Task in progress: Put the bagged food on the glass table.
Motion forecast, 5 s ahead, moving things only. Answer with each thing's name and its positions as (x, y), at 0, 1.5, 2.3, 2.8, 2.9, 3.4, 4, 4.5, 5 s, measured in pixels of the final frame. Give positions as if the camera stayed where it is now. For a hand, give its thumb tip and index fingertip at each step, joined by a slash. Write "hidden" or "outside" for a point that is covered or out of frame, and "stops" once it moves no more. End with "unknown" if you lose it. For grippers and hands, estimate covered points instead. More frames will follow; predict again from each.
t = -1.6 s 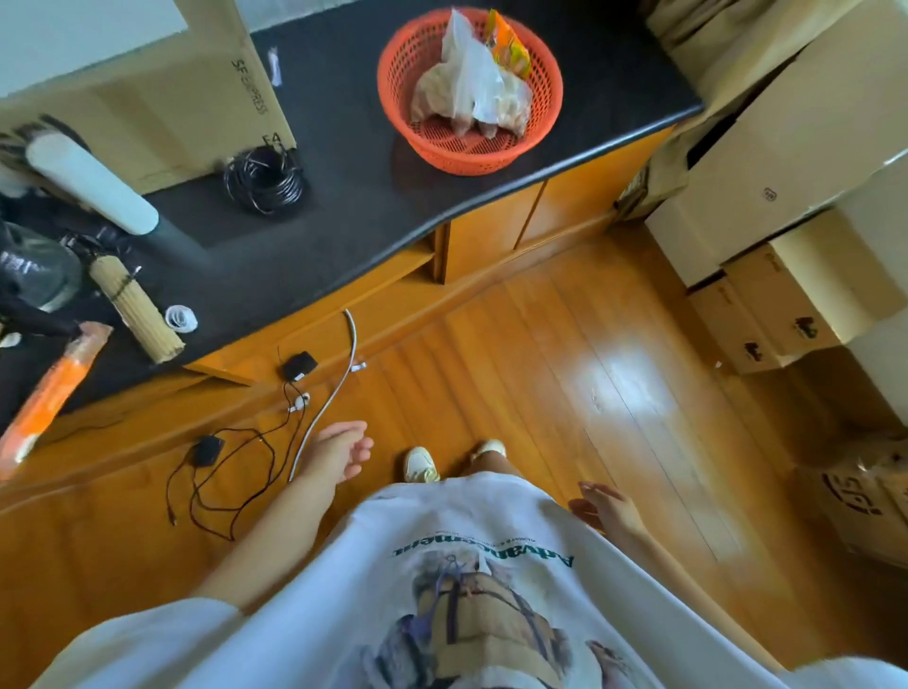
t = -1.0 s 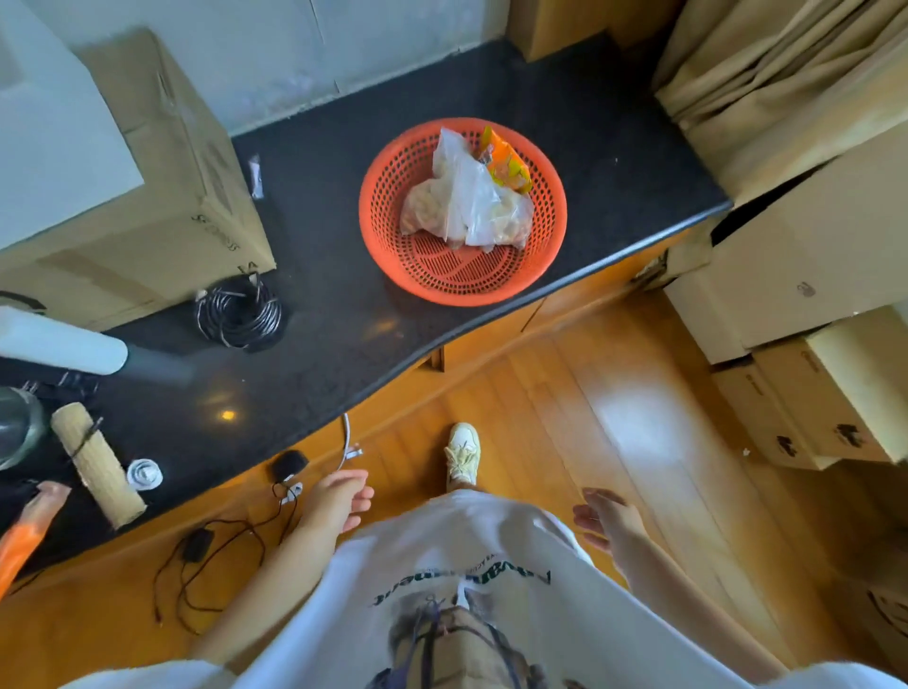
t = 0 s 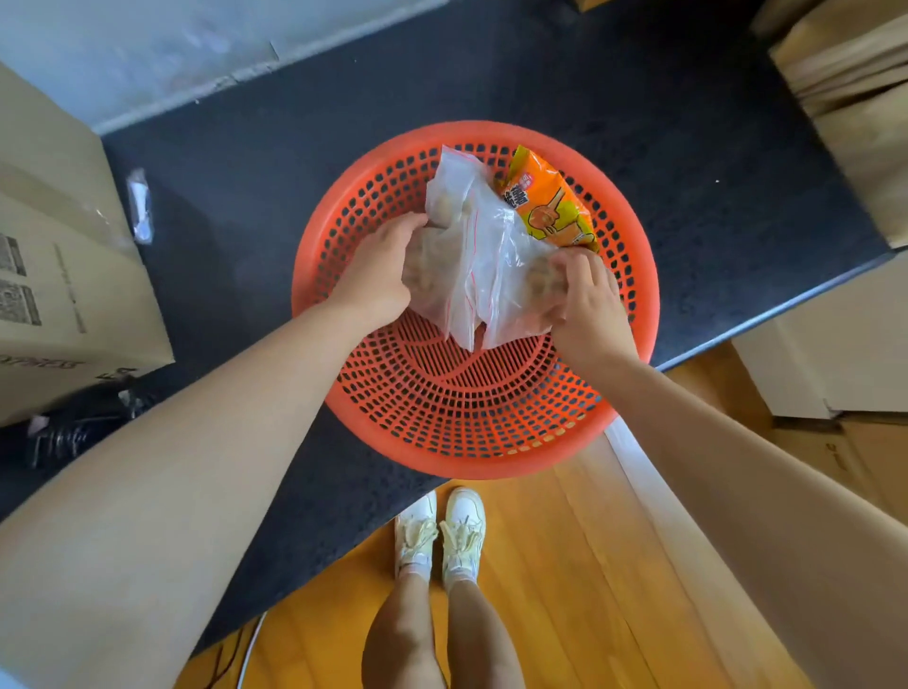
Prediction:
clear zip bag of peanuts and seeds: (437, 270) (363, 372) hidden hidden hidden hidden hidden hidden hidden
clear zip bag of peanuts and seeds: (528, 288) (694, 425) hidden hidden hidden hidden hidden hidden hidden
left hand: (393, 285)/(417, 215) (390, 394)/(415, 328) unknown
right hand: (570, 319)/(555, 263) (691, 433)/(682, 382) unknown

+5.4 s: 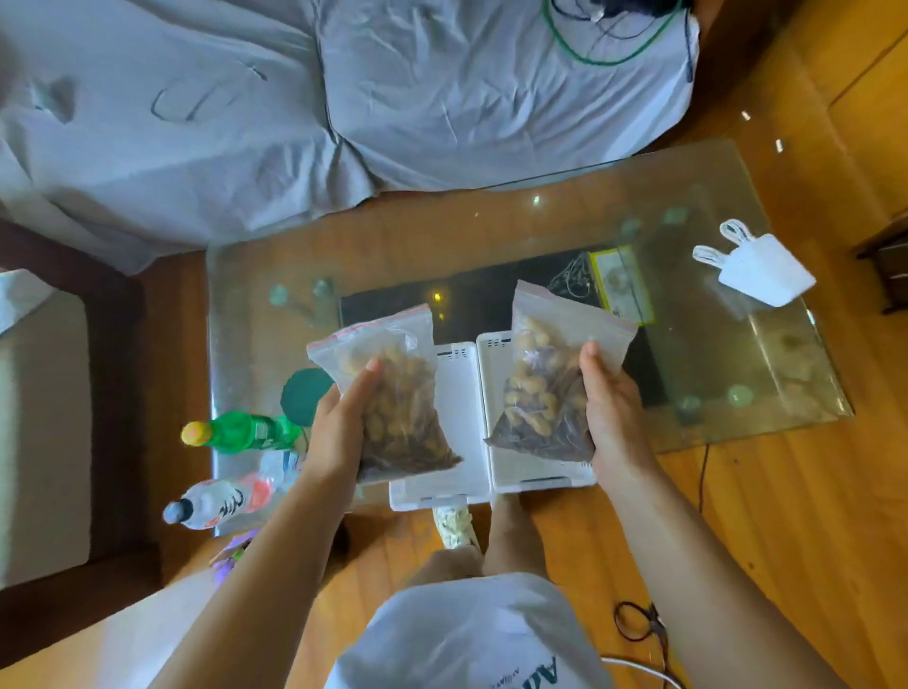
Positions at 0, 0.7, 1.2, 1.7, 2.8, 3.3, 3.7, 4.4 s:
clear zip bag of peanuts and seeds: (389, 395) (422, 298) (423, 307) (424, 308) (407, 315) (407, 315) hidden hidden
clear zip bag of peanuts and seeds: (556, 372) (492, 281) (483, 298) (482, 297) (472, 301) (472, 301) hidden hidden
left hand: (380, 360)/(399, 374) (414, 273)/(420, 290) (415, 283)/(417, 301) (417, 286)/(408, 301) outside outside outside outside
right hand: (584, 337)/(564, 351) (495, 264)/(481, 276) (481, 277)/(481, 288) (482, 277)/(491, 284) (410, 518)/(401, 521) outside outside outside

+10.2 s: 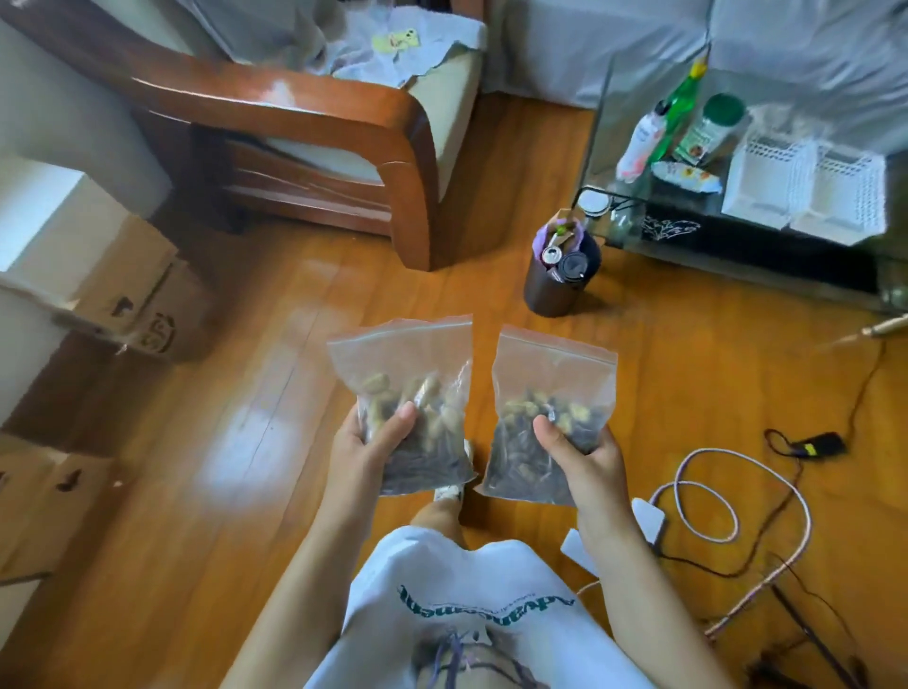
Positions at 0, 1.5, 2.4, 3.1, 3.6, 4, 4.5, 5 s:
clear zip bag of peanuts and seeds: (411, 406) (904, 85) outside (866, 126) (848, 154) (848, 154) (864, 139) (855, 140)
clear zip bag of peanuts and seeds: (548, 416) outside outside outside (894, 168) (894, 164) (903, 159) (900, 160)
left hand: (417, 413)/(415, 405) outside/(890, 96) outside (877, 119)/(856, 132) (859, 147)/(839, 160) (861, 147)/(837, 161) (871, 131)/(845, 140) (852, 121)/(855, 123)
right hand: (533, 425)/(546, 406) outside outside outside (891, 156)/(893, 167) (894, 155)/(895, 164) outside outside/(906, 137)

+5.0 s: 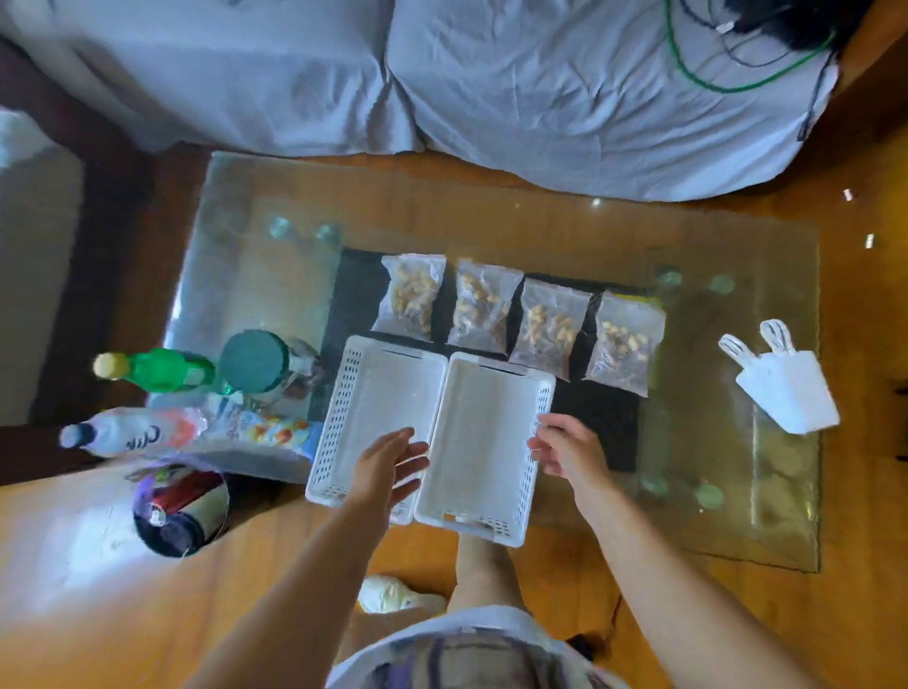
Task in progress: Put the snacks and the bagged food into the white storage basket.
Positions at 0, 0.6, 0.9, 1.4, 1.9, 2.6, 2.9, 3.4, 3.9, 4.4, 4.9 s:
left hand: (406, 437)/(417, 434) outside outside outside outside outside outside outside outside outside outside
right hand: (538, 431)/(533, 422) outside outside outside outside outside outside outside outside outside outside

